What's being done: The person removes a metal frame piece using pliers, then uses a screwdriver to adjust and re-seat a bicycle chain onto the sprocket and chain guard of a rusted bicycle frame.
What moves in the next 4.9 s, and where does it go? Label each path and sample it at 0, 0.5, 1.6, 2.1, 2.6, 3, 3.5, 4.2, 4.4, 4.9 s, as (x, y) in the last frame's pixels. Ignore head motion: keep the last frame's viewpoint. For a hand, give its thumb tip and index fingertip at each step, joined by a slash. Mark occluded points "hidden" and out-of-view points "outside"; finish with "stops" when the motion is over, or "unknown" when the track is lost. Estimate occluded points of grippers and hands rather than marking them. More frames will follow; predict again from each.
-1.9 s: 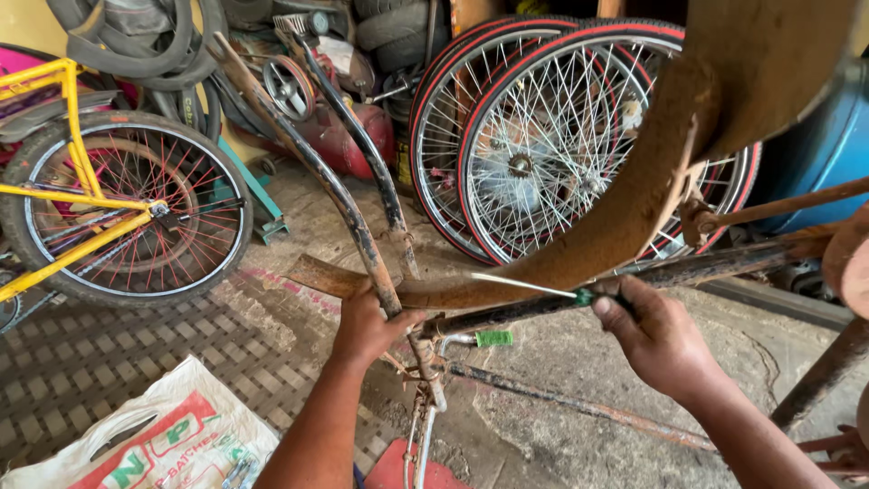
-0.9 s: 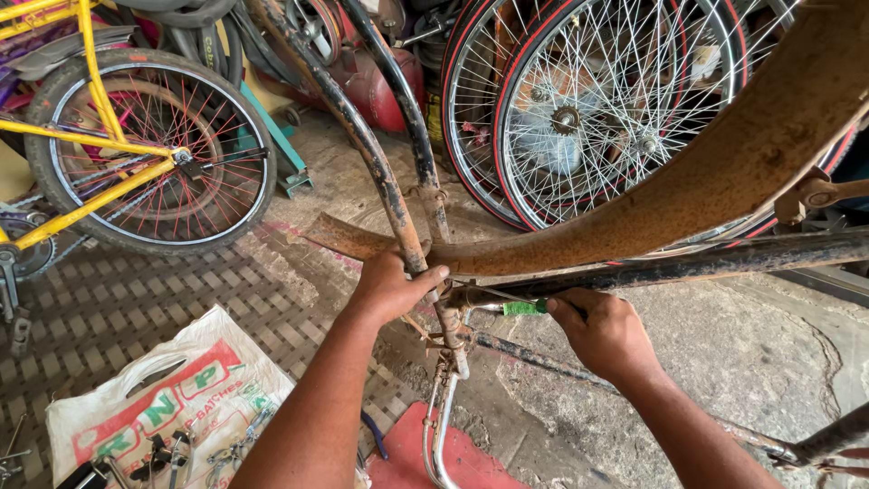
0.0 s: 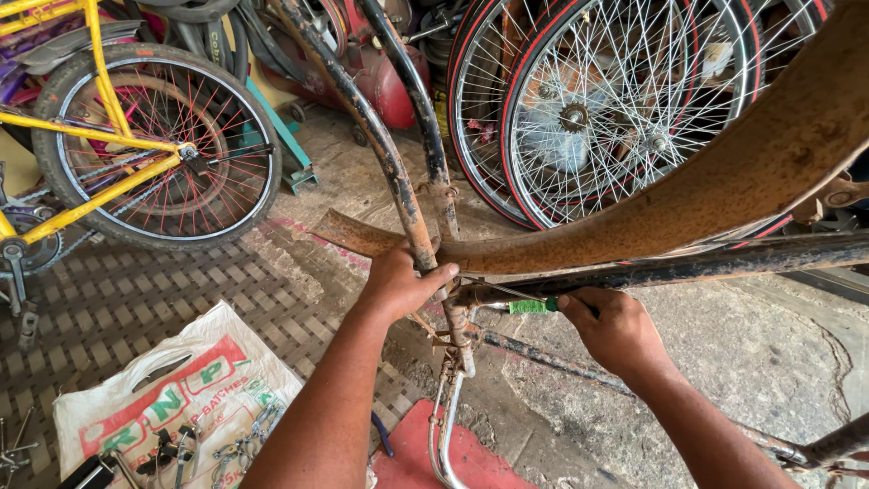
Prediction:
green-handled screwdriver: (549, 303) (545, 303) (547, 306) (546, 308) (546, 308) (547, 309) (541, 312) (577, 321) (594, 307) (651, 259)
rusty curved mudguard: (686, 204) (686, 204) (686, 204) (686, 204) (686, 204) (686, 204) (686, 204) (710, 252) (702, 319) (702, 306)
left hand: (457, 270)/(431, 249) (457, 268)/(434, 250) (455, 301)/(431, 249) (466, 291)/(440, 260) (466, 288)/(439, 257) (471, 295)/(439, 254) (464, 287)/(439, 257) (464, 263)/(438, 258) (454, 236)/(434, 230) (456, 228)/(457, 221)
right hand: (564, 301)/(570, 301) (559, 307)/(561, 306) (551, 314)/(559, 301) (550, 318)/(558, 307) (551, 317)/(560, 305) (552, 319)/(556, 304) (553, 319)/(546, 317) (576, 333)/(586, 321) (605, 358)/(621, 318) (621, 364)/(666, 259)

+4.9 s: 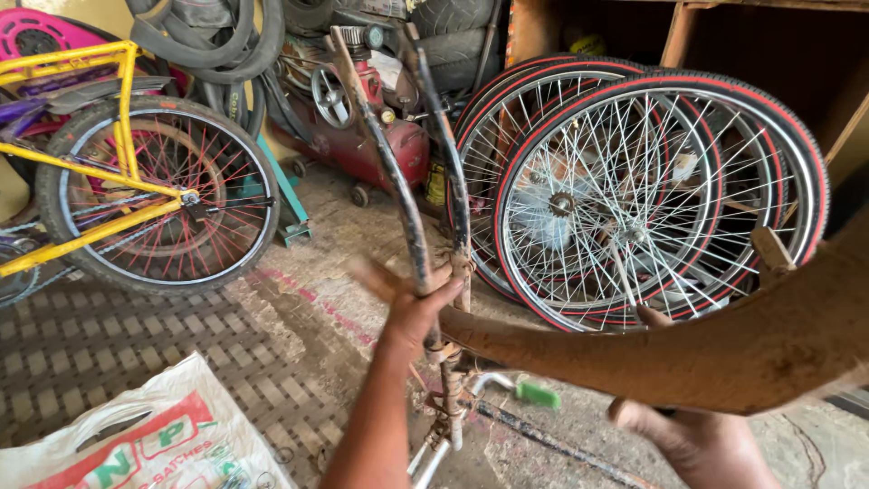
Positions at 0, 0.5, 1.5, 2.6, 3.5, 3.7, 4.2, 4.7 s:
green-handled screwdriver: (638, 319) (636, 308) (532, 394) (518, 370) (530, 377) (531, 385) (539, 379) (541, 376)
rusty curved mudguard: (686, 364) (684, 340) (643, 328) (636, 327) stops
left hand: (461, 280)/(460, 272) (475, 323)/(410, 278) (459, 361)/(451, 323) (480, 353)/(458, 314) stops
right hand: (616, 415)/(651, 319) (591, 371)/(627, 314) (524, 398)/(528, 379) (531, 394)/(521, 379) (532, 385)/(534, 374) (539, 374)/(529, 381) (539, 389)/(540, 380) (540, 381)/(546, 363)

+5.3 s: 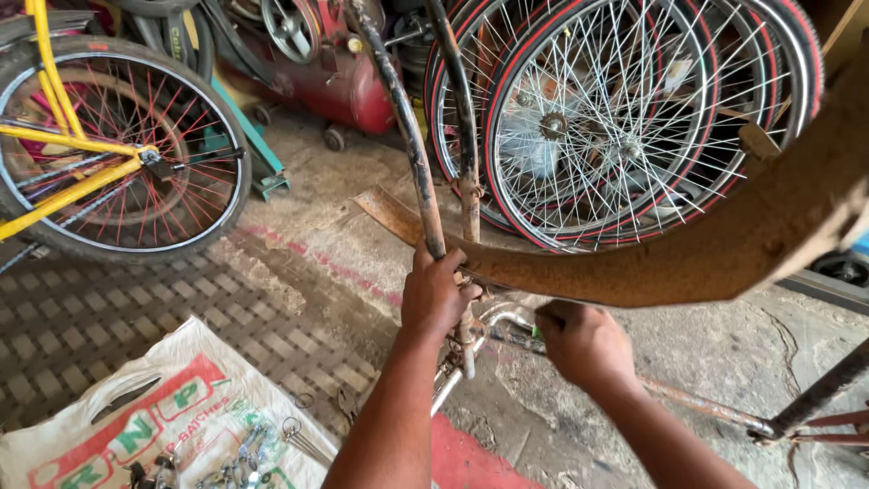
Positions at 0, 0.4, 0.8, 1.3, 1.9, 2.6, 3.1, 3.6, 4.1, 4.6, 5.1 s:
green-handled screwdriver: (538, 314) (524, 330) (543, 319) (541, 323) (552, 322) (536, 328) stops
right hand: (543, 318)/(544, 317) (530, 334)/(528, 323) (549, 322)/(547, 314) (546, 326)/(543, 321) (547, 326)/(554, 315) (538, 332)/(531, 334) (542, 333)/(540, 328) (538, 332)/(532, 316) (538, 329)/(542, 312) (532, 331)/(526, 327) (538, 339)/(535, 322)

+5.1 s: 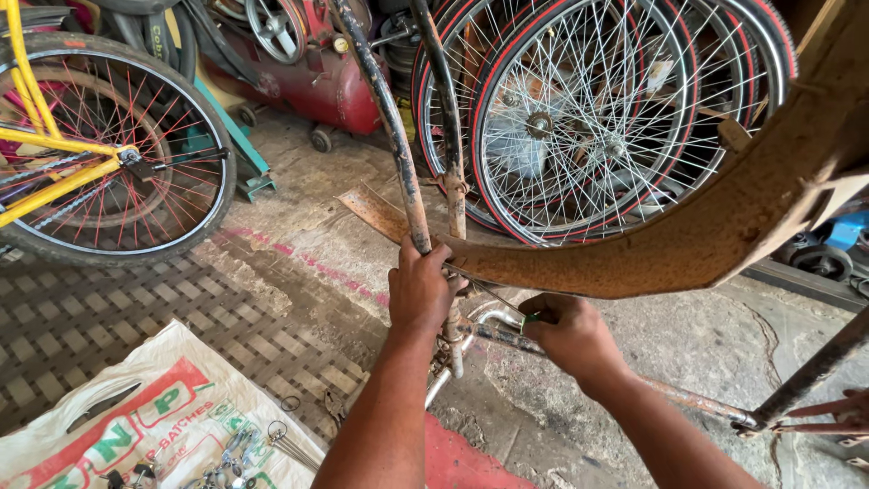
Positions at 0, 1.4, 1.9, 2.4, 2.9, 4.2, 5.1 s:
green-handled screwdriver: (527, 315) (539, 313) (609, 256) (646, 262) (657, 265) (664, 419) hidden
rusty curved mudguard: (665, 253) (665, 253) (665, 245) (708, 199) (710, 205) (677, 271) (677, 271)
rusty black bicycle fork: (433, 190) (437, 191) (426, 185) (424, 186) (420, 192) (412, 208) (412, 208)
blue-handled pliers: hidden hidden hidden hidden hidden (384, 471) (319, 444)
left hand: (464, 281)/(448, 256) (472, 286)/(452, 260) (441, 261)/(439, 260) (402, 195)/(405, 209) (397, 164)/(404, 170) (446, 218)/(427, 214) (339, 299)/(321, 293)
right hand: (526, 329)/(523, 313) (540, 319)/(547, 307) (566, 307)/(587, 293) (593, 258)/(623, 241) (604, 266)/(629, 264) (625, 409)/(641, 362) (326, 467)/(329, 442)

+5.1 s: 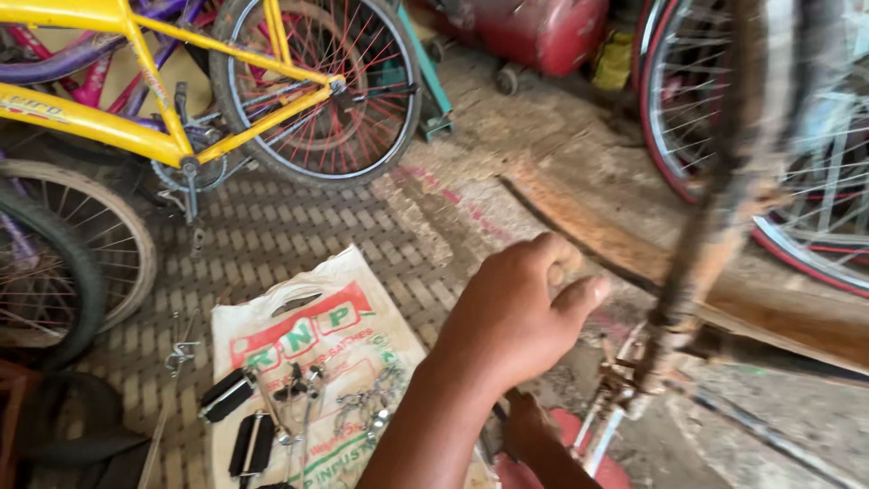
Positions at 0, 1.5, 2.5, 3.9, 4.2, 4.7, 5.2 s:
blue-handled pliers: (500, 412) outside outside outside outside outside outside
small rusty metal clamp: (764, 197) (764, 197) (764, 197) (764, 183) (765, 183) (754, 189) (694, 184)
left hand: (600, 288)/(565, 272) (647, 143)/(697, 188) (667, 143)/(660, 171) (628, 159)/(635, 173) (631, 164)/(636, 154) (638, 166)/(646, 174) (643, 161)/(639, 162)
right hand: (490, 425)/(494, 401) (750, 322)/(732, 293) (769, 334)/(753, 265) (789, 328)/(762, 254) (795, 340)/(758, 261) (787, 332)/(767, 263) (755, 326)/(732, 274)

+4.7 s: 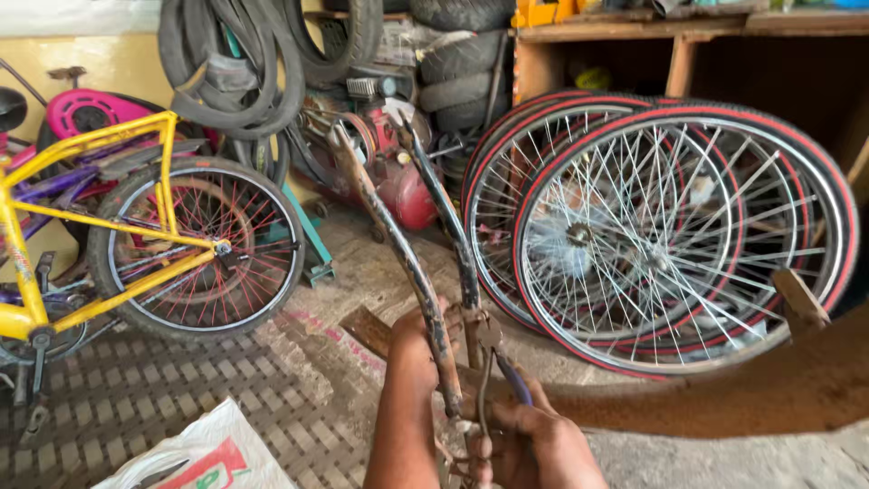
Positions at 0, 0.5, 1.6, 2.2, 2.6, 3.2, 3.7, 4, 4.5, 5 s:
blue-handled pliers: (498, 369) (503, 401) (514, 360) (505, 355) (511, 323) (477, 298) (523, 328) (553, 333) (713, 305) outside
small rusty metal clamp: (474, 318) (473, 312) (475, 296) (473, 285) (476, 262) (453, 251) (399, 127) (336, 20) (536, 205) hidden
left hand: (438, 303)/(445, 308) (440, 300)/(437, 300) (447, 291)/(440, 286) (441, 280)/(440, 273) (460, 271)/(456, 255) (449, 256)/(447, 246) (375, 136)/(365, 124) (321, 35)/(320, 31) (567, 211)/(533, 186) (750, 312)/(750, 333)
right hand: (505, 406)/(503, 362) (499, 406)/(495, 372) (512, 398)/(515, 355) (509, 373)/(490, 328) (536, 347)/(507, 308) (491, 359)/(480, 289) (542, 387)/(535, 339) (550, 366)/(565, 327) (682, 378)/(719, 307) outside

